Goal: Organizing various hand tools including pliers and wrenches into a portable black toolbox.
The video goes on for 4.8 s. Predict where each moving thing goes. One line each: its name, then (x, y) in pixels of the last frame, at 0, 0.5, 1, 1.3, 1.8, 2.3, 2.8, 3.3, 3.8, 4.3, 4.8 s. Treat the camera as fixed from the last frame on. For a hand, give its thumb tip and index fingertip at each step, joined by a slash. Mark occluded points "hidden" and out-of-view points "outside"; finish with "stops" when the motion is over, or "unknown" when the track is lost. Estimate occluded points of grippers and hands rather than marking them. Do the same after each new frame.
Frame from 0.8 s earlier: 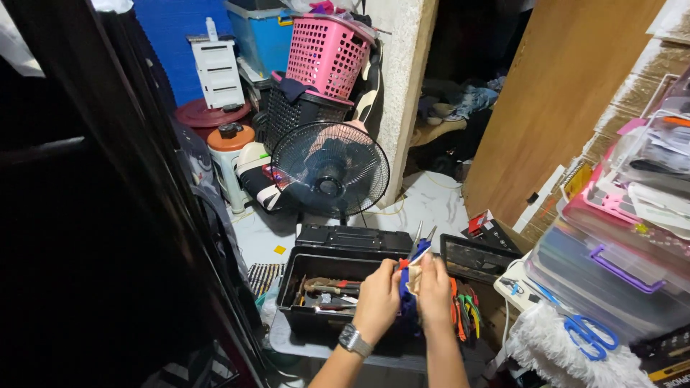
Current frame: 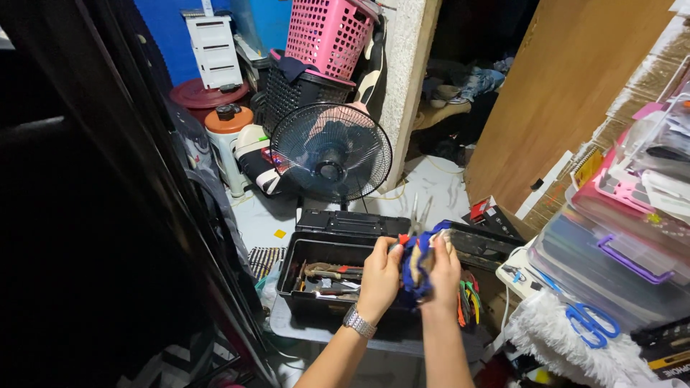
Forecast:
red-handled needle-nose pliers: (409, 240) (385, 242) (396, 276) (395, 282) (394, 290) (395, 291) (396, 291) (396, 288) (400, 295) (392, 296) (392, 296)
blue and cream cloth: (420, 264) (420, 262) (419, 266) (406, 292) (412, 290) (435, 291) (440, 293) (430, 278) (439, 284) (449, 289) (439, 276)
orange-and-black cutting pliers: hidden hidden hidden hidden hidden (447, 279) (442, 279) (430, 249) (426, 245) (432, 242) (394, 236)
left hand: (399, 247)/(401, 249) (381, 244)/(387, 247) (392, 268)/(390, 274) (405, 275)/(400, 261) (388, 297)/(383, 293) (385, 291)/(386, 288) (388, 294)/(394, 291) (395, 292)/(399, 288) (407, 305)/(411, 303) (388, 257)/(400, 270) (380, 248)/(385, 259)
right hand: (438, 238)/(429, 237) (423, 241)/(420, 244) (423, 246)/(427, 245) (413, 273)/(412, 272) (423, 276)/(422, 272) (436, 296)/(443, 298) (436, 299)/(447, 300) (432, 260)/(439, 258) (441, 270)/(439, 262) (451, 272)/(446, 265) (449, 258)/(446, 256)

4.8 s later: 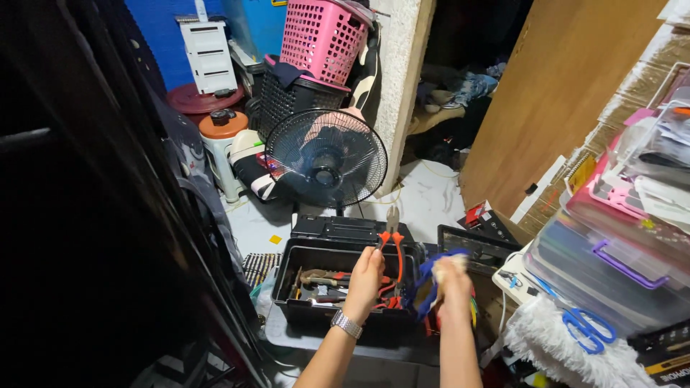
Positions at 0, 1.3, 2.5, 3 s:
blue and cream cloth: (437, 278) (412, 257) (414, 272) (429, 264)
orange-and-black cutting pliers: (391, 239) (412, 241) (409, 245) (400, 246)
left hand: (378, 251)/(383, 262) (396, 255)/(400, 264) (394, 259)/(398, 270) (391, 258)/(390, 264)
right hand: (446, 260)/(443, 259) (414, 259)/(418, 250) (424, 247)/(410, 247) (454, 249)/(443, 241)

